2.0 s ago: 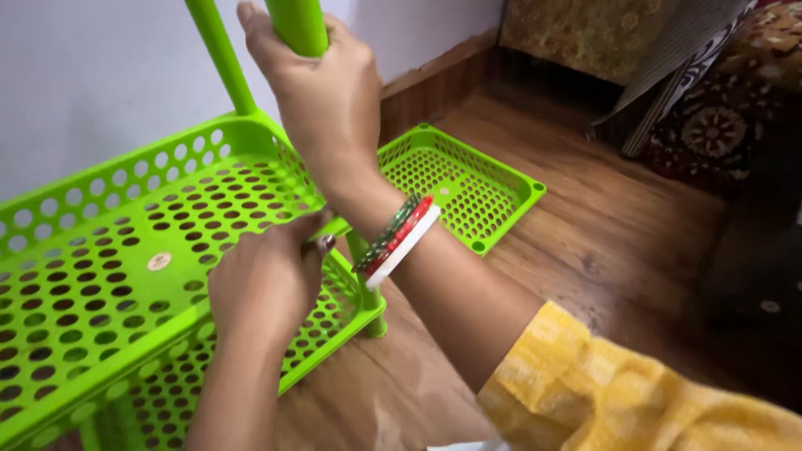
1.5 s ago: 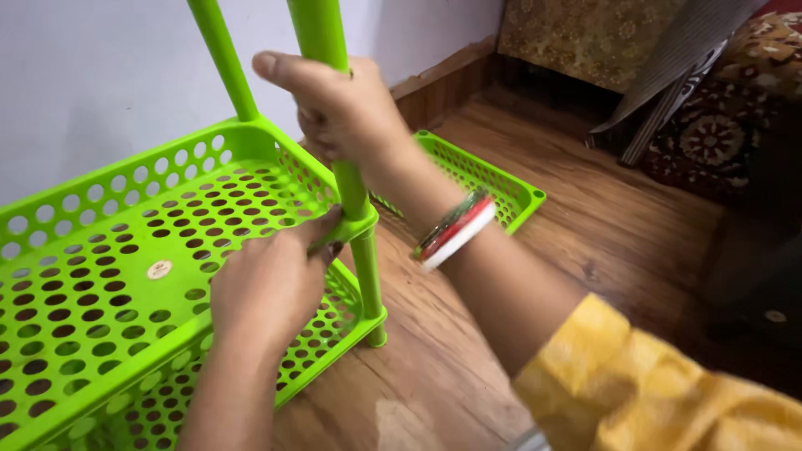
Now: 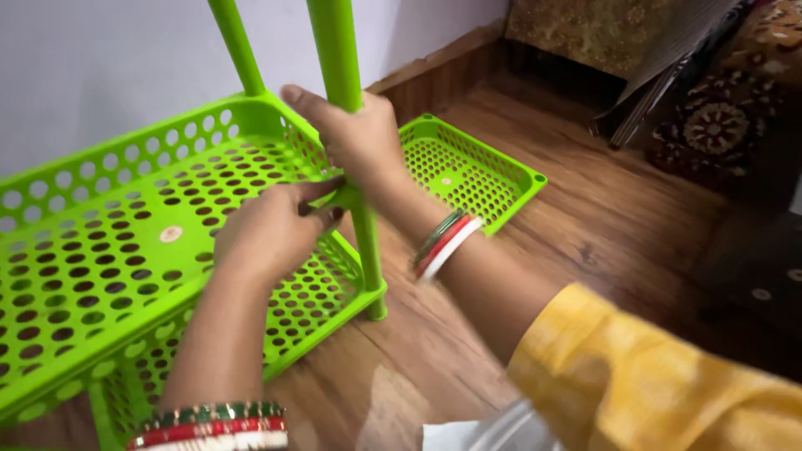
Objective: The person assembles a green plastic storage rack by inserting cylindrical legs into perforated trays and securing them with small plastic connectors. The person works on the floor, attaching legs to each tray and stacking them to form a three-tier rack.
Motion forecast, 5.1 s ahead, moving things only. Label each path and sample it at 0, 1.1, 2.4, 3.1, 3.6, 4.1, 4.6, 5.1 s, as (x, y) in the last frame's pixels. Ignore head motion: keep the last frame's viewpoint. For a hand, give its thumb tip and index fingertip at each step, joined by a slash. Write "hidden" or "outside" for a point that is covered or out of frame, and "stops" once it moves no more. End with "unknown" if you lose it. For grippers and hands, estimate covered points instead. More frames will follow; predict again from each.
right hand: (286, 89)/(311, 123) (285, 66)/(309, 99) (292, 68)/(316, 104) (294, 73)/(323, 113) (315, 101)/(336, 130) (295, 97)/(317, 128) (300, 78)/(322, 112) (294, 74)/(324, 106)

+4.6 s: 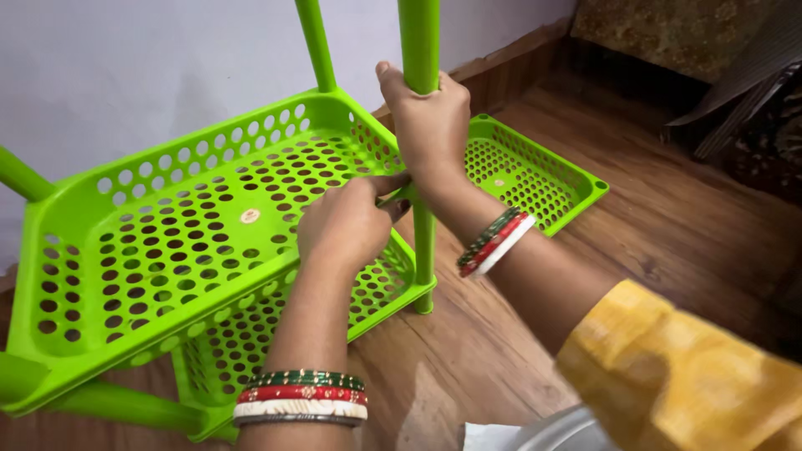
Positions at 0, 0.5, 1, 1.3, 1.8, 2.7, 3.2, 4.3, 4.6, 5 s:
right hand: (383, 67)/(400, 102) (381, 62)/(405, 95) (386, 74)/(397, 100) (378, 42)/(398, 76) (383, 84)/(417, 117) (382, 59)/(391, 97) (382, 76)/(396, 111) (402, 73)/(412, 107) (377, 35)/(392, 72) (386, 71)/(413, 104)

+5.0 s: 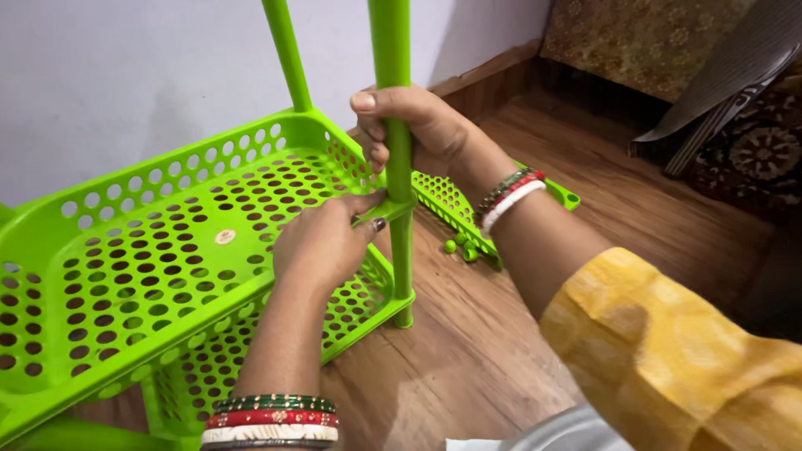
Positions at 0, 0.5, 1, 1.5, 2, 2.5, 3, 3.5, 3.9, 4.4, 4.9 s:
right hand: (360, 100)/(388, 130) (338, 93)/(364, 121) (355, 82)/(366, 111) (354, 129)/(376, 147) (353, 135)/(369, 149) (347, 109)/(359, 132) (352, 113)/(366, 134) (389, 169)/(378, 148) (370, 169)/(396, 144) (367, 176)/(400, 154) (379, 184)/(389, 146)

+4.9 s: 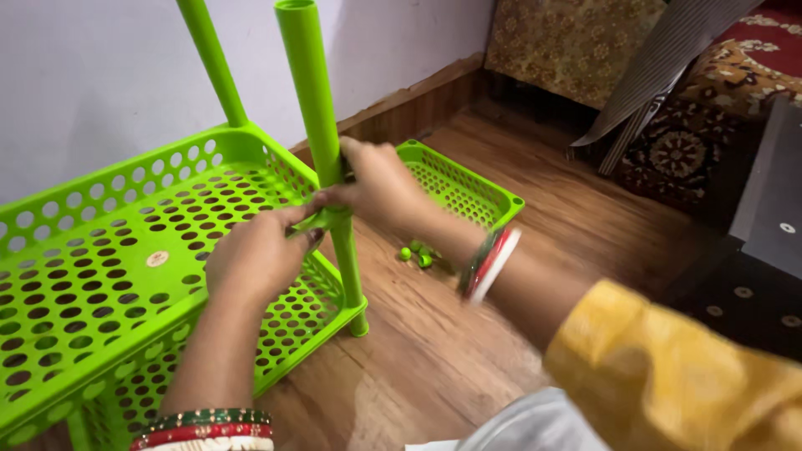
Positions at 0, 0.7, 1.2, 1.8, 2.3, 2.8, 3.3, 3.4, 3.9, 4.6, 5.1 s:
green cylindrical plastic leg: (317, 113) (320, 113) (321, 118) (321, 115) (320, 119) (319, 113) (324, 113) (320, 113) (319, 115) (312, 136) (312, 136)
left hand: (318, 235)/(310, 214) (320, 235)/(311, 210) (322, 240)/(300, 208) (321, 238)/(308, 215) (319, 239)/(306, 215) (320, 239)/(305, 218) (322, 235)/(308, 220) (322, 234)/(309, 220) (320, 240)/(312, 218) (421, 220)/(411, 177) (484, 196)/(445, 166)
right hand: (318, 201)/(326, 162) (316, 198)/(332, 162) (326, 200)/(305, 158) (324, 203)/(313, 171) (313, 200)/(322, 167) (310, 196)/(339, 168) (328, 198)/(324, 166) (321, 200)/(338, 169) (321, 198)/(312, 155) (472, 185)/(474, 191) (494, 226)/(505, 218)

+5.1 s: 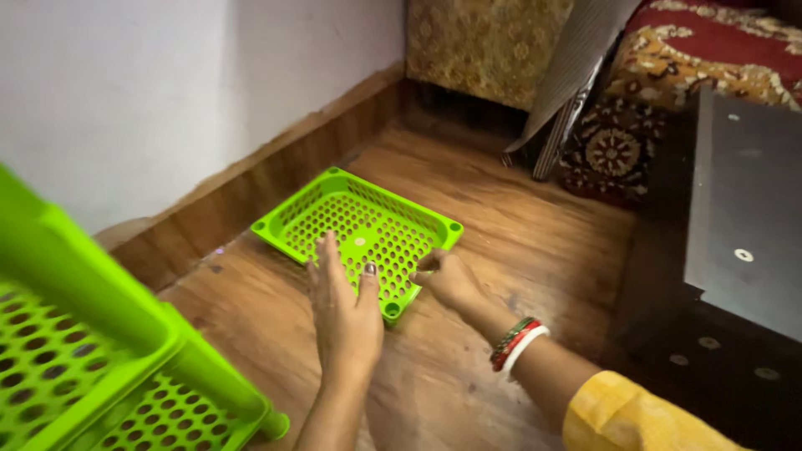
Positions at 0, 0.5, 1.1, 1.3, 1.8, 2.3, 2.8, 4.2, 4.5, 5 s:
green perforated plastic tray: (358, 241) (359, 235) (359, 234) (346, 229) (290, 114) outside outside outside outside outside
left hand: (373, 269)/(327, 235) (382, 271)/(333, 238) (350, 303)/(317, 246) (340, 308)/(297, 244) (126, 239)/outside unknown
right hand: (414, 274)/(428, 261) (403, 285)/(407, 290) (429, 286)/(424, 289) (437, 294)/(425, 299) (513, 212)/(493, 227) outside/(214, 22) outside outside outside outside

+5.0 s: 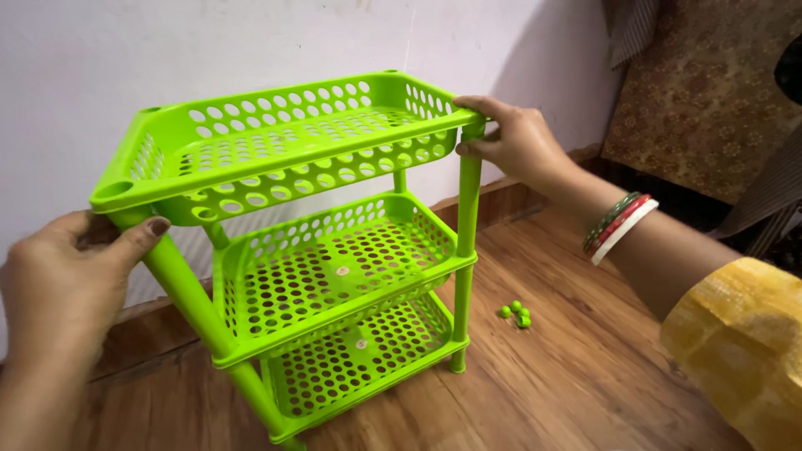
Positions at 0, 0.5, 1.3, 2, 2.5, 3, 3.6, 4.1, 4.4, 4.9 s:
green perforated plastic tray: (297, 140) (312, 143) (308, 141) (313, 141) (318, 137) (310, 139) (312, 141) (316, 139) (307, 143) (292, 145)
left hand: (157, 226)/(126, 223) (188, 228)/(159, 228) (172, 250)/(120, 178) (208, 262)/(123, 191) (199, 253)/(126, 191) (178, 244)/(132, 182) (183, 255)/(131, 188) (190, 244)/(130, 194) (176, 241)/(127, 190) (358, 200)/(325, 142)
right hand: (461, 150)/(457, 101) (473, 145)/(472, 99) (220, 254)/(176, 172) (179, 247)/(149, 177) (163, 235)/(156, 180) (180, 243)/(144, 176) (189, 279)/(153, 179) (188, 275)/(155, 181) (214, 271)/(168, 173) (438, 151)/(430, 107)

